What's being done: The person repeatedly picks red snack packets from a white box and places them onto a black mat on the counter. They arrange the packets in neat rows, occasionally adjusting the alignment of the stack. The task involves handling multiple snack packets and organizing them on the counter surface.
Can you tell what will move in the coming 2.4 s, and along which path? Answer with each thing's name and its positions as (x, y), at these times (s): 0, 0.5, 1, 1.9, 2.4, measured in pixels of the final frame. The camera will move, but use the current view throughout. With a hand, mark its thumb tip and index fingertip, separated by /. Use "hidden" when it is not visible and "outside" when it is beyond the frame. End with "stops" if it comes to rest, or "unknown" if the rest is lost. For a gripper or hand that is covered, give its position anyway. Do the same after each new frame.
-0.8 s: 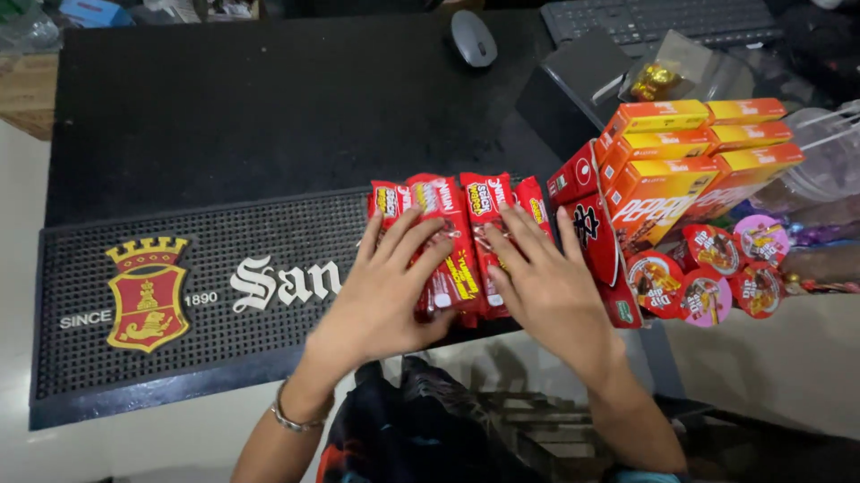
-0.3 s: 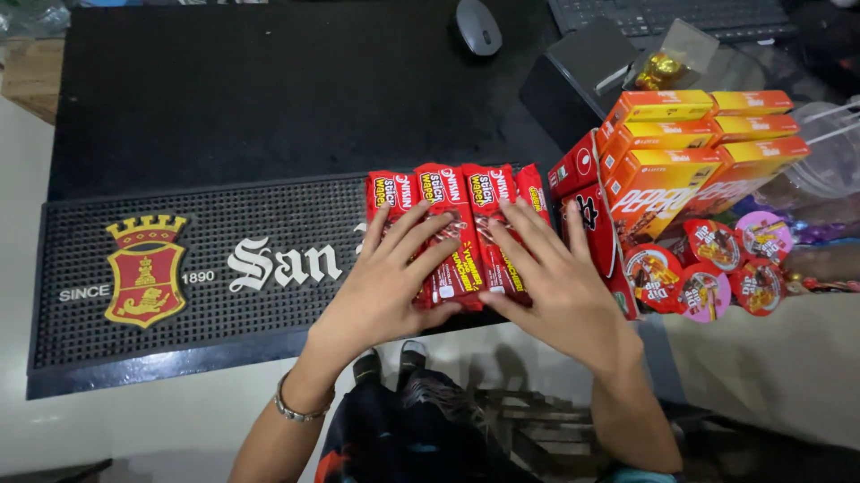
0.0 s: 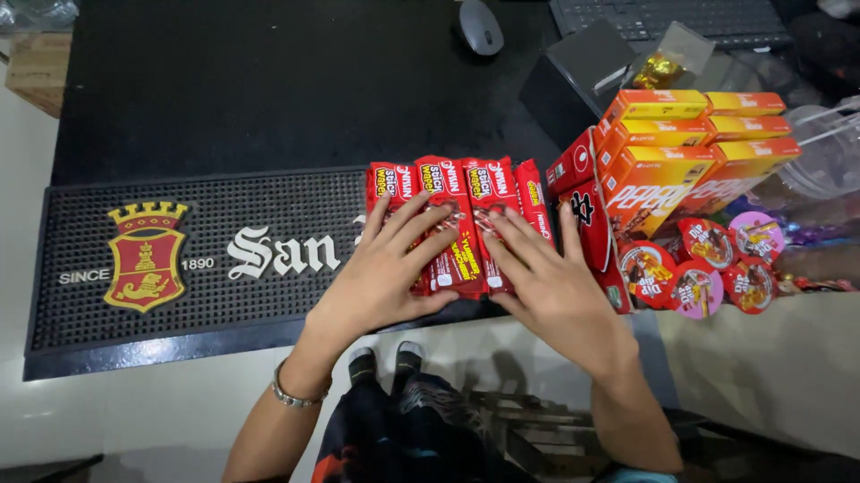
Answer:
long red snack packet: hidden hidden (770, 354) (770, 354) (770, 382)
left hand: (453, 300)/(456, 231) (457, 329)/(465, 283) (478, 414)/(513, 401) outside/(801, 458) (770, 343)/(766, 314)
right hand: (496, 300)/(491, 237) (520, 334)/(514, 287) (508, 450)/(519, 442) outside (801, 482)/(834, 446)

